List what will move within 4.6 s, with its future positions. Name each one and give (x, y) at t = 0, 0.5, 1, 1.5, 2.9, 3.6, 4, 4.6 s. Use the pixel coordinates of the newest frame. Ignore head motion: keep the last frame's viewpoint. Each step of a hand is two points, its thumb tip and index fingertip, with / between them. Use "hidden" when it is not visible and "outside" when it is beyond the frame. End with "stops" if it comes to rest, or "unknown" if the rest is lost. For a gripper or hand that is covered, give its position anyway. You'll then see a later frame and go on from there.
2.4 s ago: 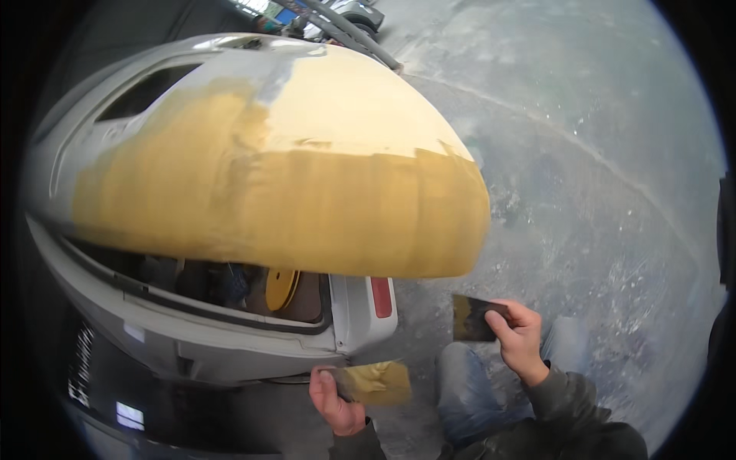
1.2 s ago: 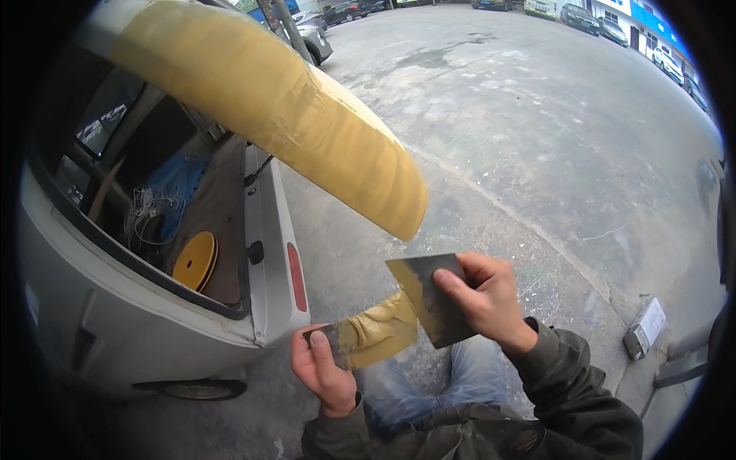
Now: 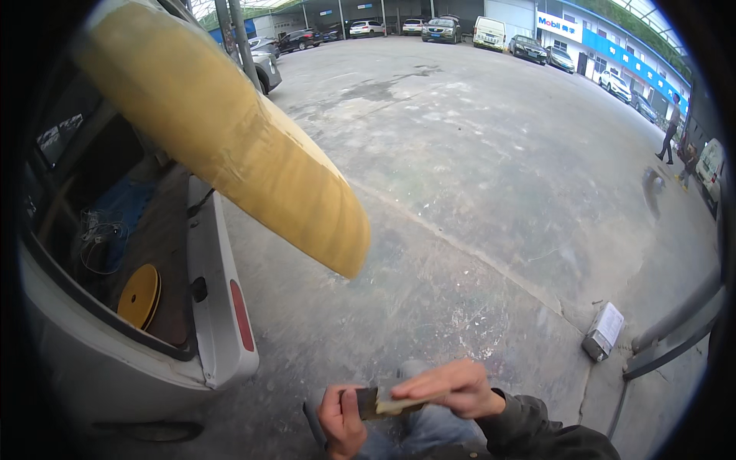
metal scraper with lump of yellow putty: (382, 404) (387, 418) (450, 224) (384, 190) (250, 396) (255, 411) (257, 407) (237, 402)
metal spreader with putty-coated edge: (412, 401) (435, 388) (519, 265) (432, 150) (317, 151) (322, 151) (326, 152) (330, 196)
left hand: (348, 391)/(357, 395) (324, 390)/(343, 402) (357, 226)/(384, 246) (313, 177)/(331, 203) (127, 371)/(175, 420) (129, 371)/(173, 425) (132, 367)/(178, 426) (121, 350)/(164, 409)
right hand: (424, 395)/(408, 384) (453, 394)/(425, 380) (527, 245)/(516, 251) (471, 157)/(430, 143) (316, 167)/(288, 146) (335, 165)/(310, 144) (334, 164)/(307, 146) (338, 209)/(310, 191)

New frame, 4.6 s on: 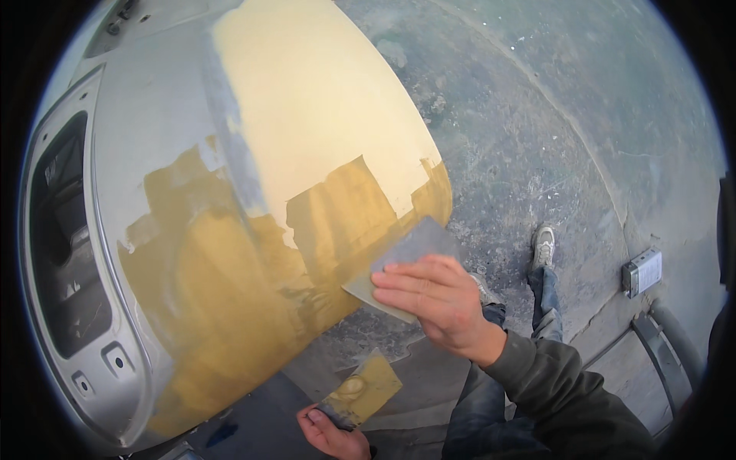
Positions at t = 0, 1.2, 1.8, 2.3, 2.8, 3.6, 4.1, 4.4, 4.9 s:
metal scraper with lump of yellow putty: (359, 393) (364, 387) (372, 380) (378, 378) (381, 370) (389, 368) (415, 362) (432, 356) (387, 382)
metal spreader with putty-coated edge: (403, 268) (432, 246) (424, 165) (449, 196) (436, 164) (438, 153) (475, 230) (506, 317) (418, 129)
left hand: (310, 411)/(327, 403) (313, 402)/(330, 396) (320, 393)/(338, 389) (326, 389)/(342, 386) (332, 385)/(346, 382) (340, 382)/(355, 383) (361, 370)/(371, 372) (370, 354)/(379, 358) (324, 395)/(343, 393)
right hand: (411, 289)/(381, 284) (440, 261)/(415, 254) (433, 186)/(404, 180) (461, 209)/(442, 198) (440, 185)/(419, 174) (446, 171)/(423, 158) (490, 249)/(473, 235) (509, 332)/(486, 318) (428, 145)/(412, 126)

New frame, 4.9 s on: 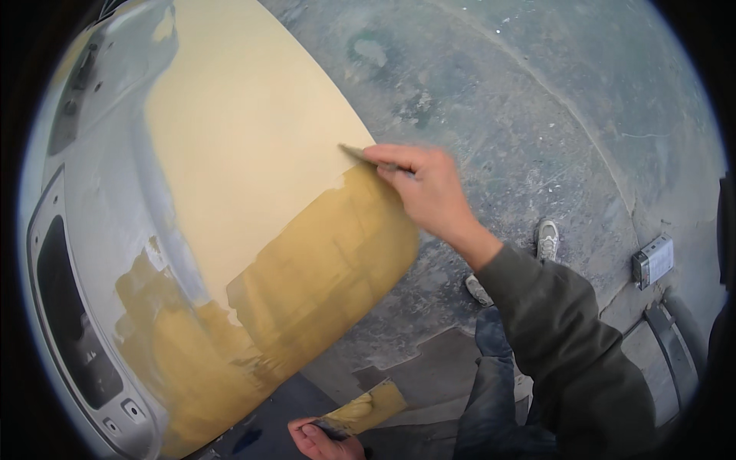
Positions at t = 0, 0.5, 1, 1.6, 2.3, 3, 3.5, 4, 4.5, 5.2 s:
metal scraper with lump of yellow putty: (361, 412) (359, 412) (384, 409) (397, 400) (394, 406) (388, 428) (439, 397) (422, 415) hidden hidden
metal spreader with putty-coated edge: (374, 160) (387, 272) (393, 144) (445, 248) (410, 195) (419, 184) (504, 277) (632, 341) hidden hidden
left hand: (302, 424)/(323, 420) (298, 424)/(321, 421) (322, 419)/(342, 420) (332, 409)/(352, 409) (326, 418)/(349, 419) (322, 443)/(348, 436) (354, 394)/(373, 389) (335, 419)/(350, 401) unknown
right hand: (387, 175)/(367, 157) (399, 301)/(369, 296) (402, 153)/(383, 142) (441, 221)/(430, 233) (405, 164)/(394, 180) (411, 163)/(405, 177) (538, 255)/(497, 237) (637, 331)/(630, 316) unknown

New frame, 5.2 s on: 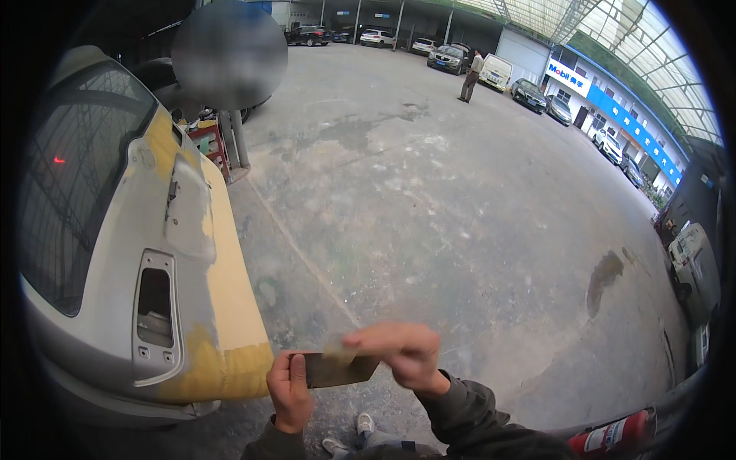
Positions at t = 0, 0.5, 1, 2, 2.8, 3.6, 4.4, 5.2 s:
metal scraper with lump of yellow putty: (335, 369) (288, 434) (327, 401) (301, 370) (281, 384) (284, 421) stops
metal spreader with putty-coated edge: (359, 347) (308, 413) (333, 370) (318, 318) (295, 354) (217, 350) (218, 347) (223, 350)
left hand: (297, 353)/(309, 356) (255, 421)/(271, 422) (279, 410)/(293, 408) (284, 393)/(287, 387) (285, 409)/(282, 402) (289, 443)/(288, 435) (289, 445)/(288, 439) (289, 438)/(280, 444)
right hand: (373, 349)/(363, 337) (332, 421)/(301, 423) (349, 367)/(322, 373) (321, 323)/(312, 322) (309, 358)/(302, 366) (225, 359)/(219, 365) (225, 355)/(220, 361) (232, 357)/(226, 364)

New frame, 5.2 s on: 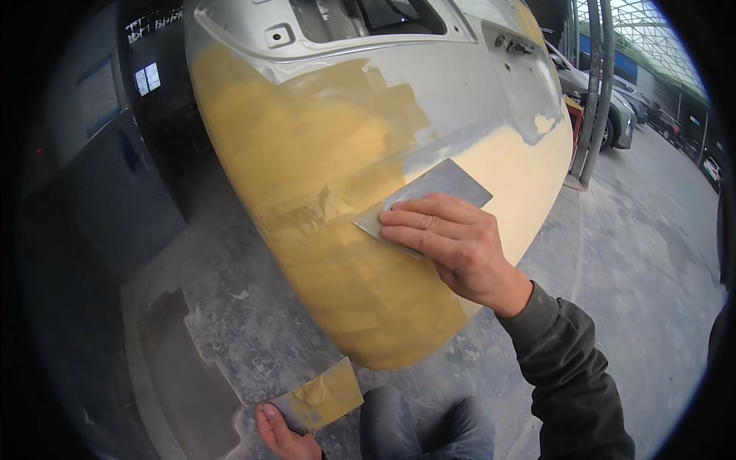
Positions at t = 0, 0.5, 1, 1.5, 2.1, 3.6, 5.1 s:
metal scraper with lump of yellow putty: (317, 398) (309, 408) (311, 402) (321, 401) (307, 406) (297, 416) (491, 403)
metal spreader with putty-coated edge: (423, 206) (409, 186) (393, 199) (403, 234) (420, 394) (411, 251) (568, 400)
left hand: (290, 410)/(266, 397) (265, 416)/(269, 408) (259, 408)/(278, 403) (261, 402)/(279, 406) (236, 403)/(269, 403) (229, 410)/(251, 414) (461, 393)/(455, 376)
right hand: (417, 241)/(392, 228) (400, 219)/(369, 199) (392, 231)/(354, 210) (406, 269)/(368, 261) (454, 390)/(421, 386) (408, 289)/(379, 277) (584, 395)/(579, 391)

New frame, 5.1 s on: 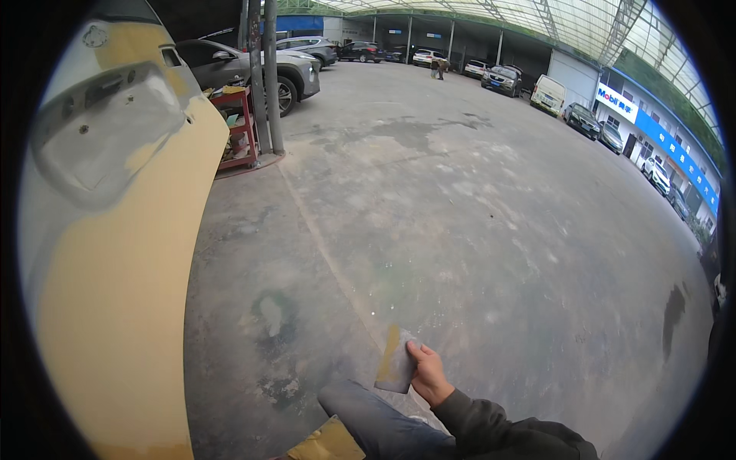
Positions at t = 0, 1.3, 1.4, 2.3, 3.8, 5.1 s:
metal scraper with lump of yellow putty: (322, 446) (260, 386) (248, 391) (209, 440) outside outside
metal spreader with putty-coated edge: (397, 359) (317, 309) (316, 302) (278, 313) hidden hidden
left hand: outside/(268, 457) (225, 439)/(223, 420) (235, 447)/(209, 432) outside unknown
right hand: (406, 342)/(398, 342) (315, 293)/(306, 298) (318, 288)/(310, 293) (294, 320)/(276, 303) unknown

